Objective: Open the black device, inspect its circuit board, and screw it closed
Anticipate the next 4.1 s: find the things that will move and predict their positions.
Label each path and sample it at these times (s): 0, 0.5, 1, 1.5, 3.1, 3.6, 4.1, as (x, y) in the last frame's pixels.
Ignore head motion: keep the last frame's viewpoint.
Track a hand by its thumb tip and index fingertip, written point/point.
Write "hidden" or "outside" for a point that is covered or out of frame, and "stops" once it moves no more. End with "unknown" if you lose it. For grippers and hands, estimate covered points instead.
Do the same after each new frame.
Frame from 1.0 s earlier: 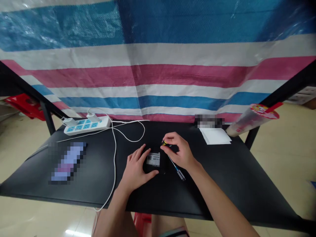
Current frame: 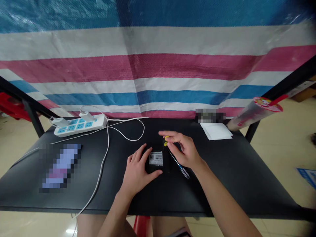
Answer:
yellow and black screwdriver: (166, 144) (170, 140) (171, 140) (169, 140) (196, 160) stops
left hand: (159, 170)/(152, 148) (159, 170)/(152, 149) (159, 170)/(152, 149) (159, 169)/(152, 148) outside unknown

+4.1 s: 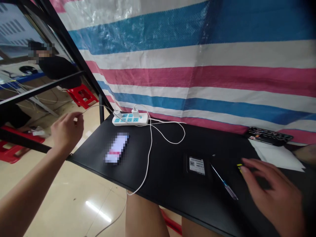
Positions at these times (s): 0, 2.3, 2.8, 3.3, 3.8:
white charging cable: (181, 126) (213, 120) (225, 105) (238, 88) (237, 96)
left hand: (83, 118)/(82, 116) (139, 128)/(139, 126) unknown

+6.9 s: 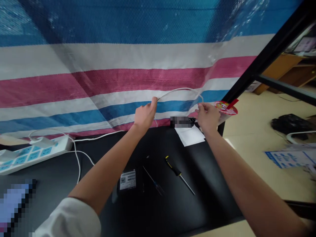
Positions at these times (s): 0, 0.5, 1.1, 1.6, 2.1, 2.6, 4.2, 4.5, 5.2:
white charging cable: (156, 120) (131, 130) (134, 129) (135, 129) (135, 128) (134, 129) (128, 131) stops
plastic drink cup with red lid and straw: (224, 113) (224, 113) (224, 113) (218, 117) (216, 142) (215, 146) stops
left hand: (153, 109)/(154, 103) (171, 124)/(170, 120) (186, 109)/(185, 109) (190, 109)/(191, 109) (192, 110)/(194, 111) (192, 110)/(194, 112) (179, 132)/(173, 125) (178, 131)/(171, 123) (168, 121)/(170, 119)

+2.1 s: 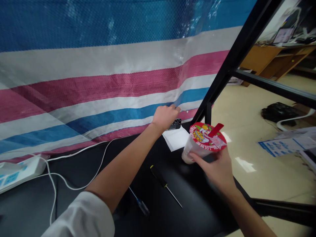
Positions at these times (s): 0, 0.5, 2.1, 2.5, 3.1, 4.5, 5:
left hand: (173, 113)/(176, 112) (174, 113)/(176, 114) (164, 137)/(157, 129) (162, 136)/(156, 128) (151, 126)/(154, 123) (163, 134)/(155, 124) (163, 135)/(155, 123)
right hand: (191, 153)/(208, 136) (230, 146)/(231, 135) (187, 118)/(190, 120) (187, 117)/(189, 118) (197, 116)/(194, 119) unknown

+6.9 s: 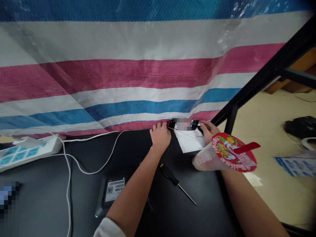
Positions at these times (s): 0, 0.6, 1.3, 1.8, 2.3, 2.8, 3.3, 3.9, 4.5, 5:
white charging cable: (123, 132) (123, 132) (123, 132) (116, 136) (116, 136) (108, 122) (117, 126) (111, 132) stops
blue-handled screwdriver: (149, 202) (149, 202) (149, 202) (149, 202) (149, 202) (149, 202) (149, 202) (149, 202) (149, 202) (142, 200)
left hand: (167, 130)/(166, 125) (167, 131)/(168, 131) (163, 131)/(168, 129) (98, 136)/(101, 131) (90, 171)/(95, 170) (88, 127)/(91, 127) (107, 129)/(111, 131) (88, 166)/(92, 156) (118, 211)/(109, 175) (117, 211)/(111, 176)

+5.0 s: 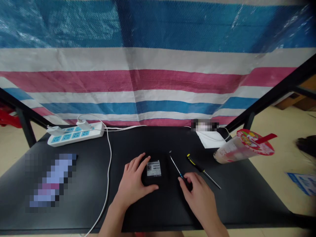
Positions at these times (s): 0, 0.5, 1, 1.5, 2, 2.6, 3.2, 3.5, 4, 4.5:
yellow and black screwdriver: (201, 169) (205, 168) (160, 169) (164, 163) (181, 159) (185, 157) (188, 155) (184, 159) stops
blue-handled screwdriver: (181, 174) (181, 182) (181, 182) (181, 182) (181, 182) hidden hidden hidden hidden hidden
right hand: (181, 179)/(185, 180) (196, 157)/(198, 149) (168, 150)/(169, 141) (163, 154)/(162, 147) (165, 156)/(168, 149) (164, 157)/(167, 151) (170, 155)/(168, 151) (164, 158)/(168, 152) (165, 156)/(167, 152) (167, 156)/(166, 153)

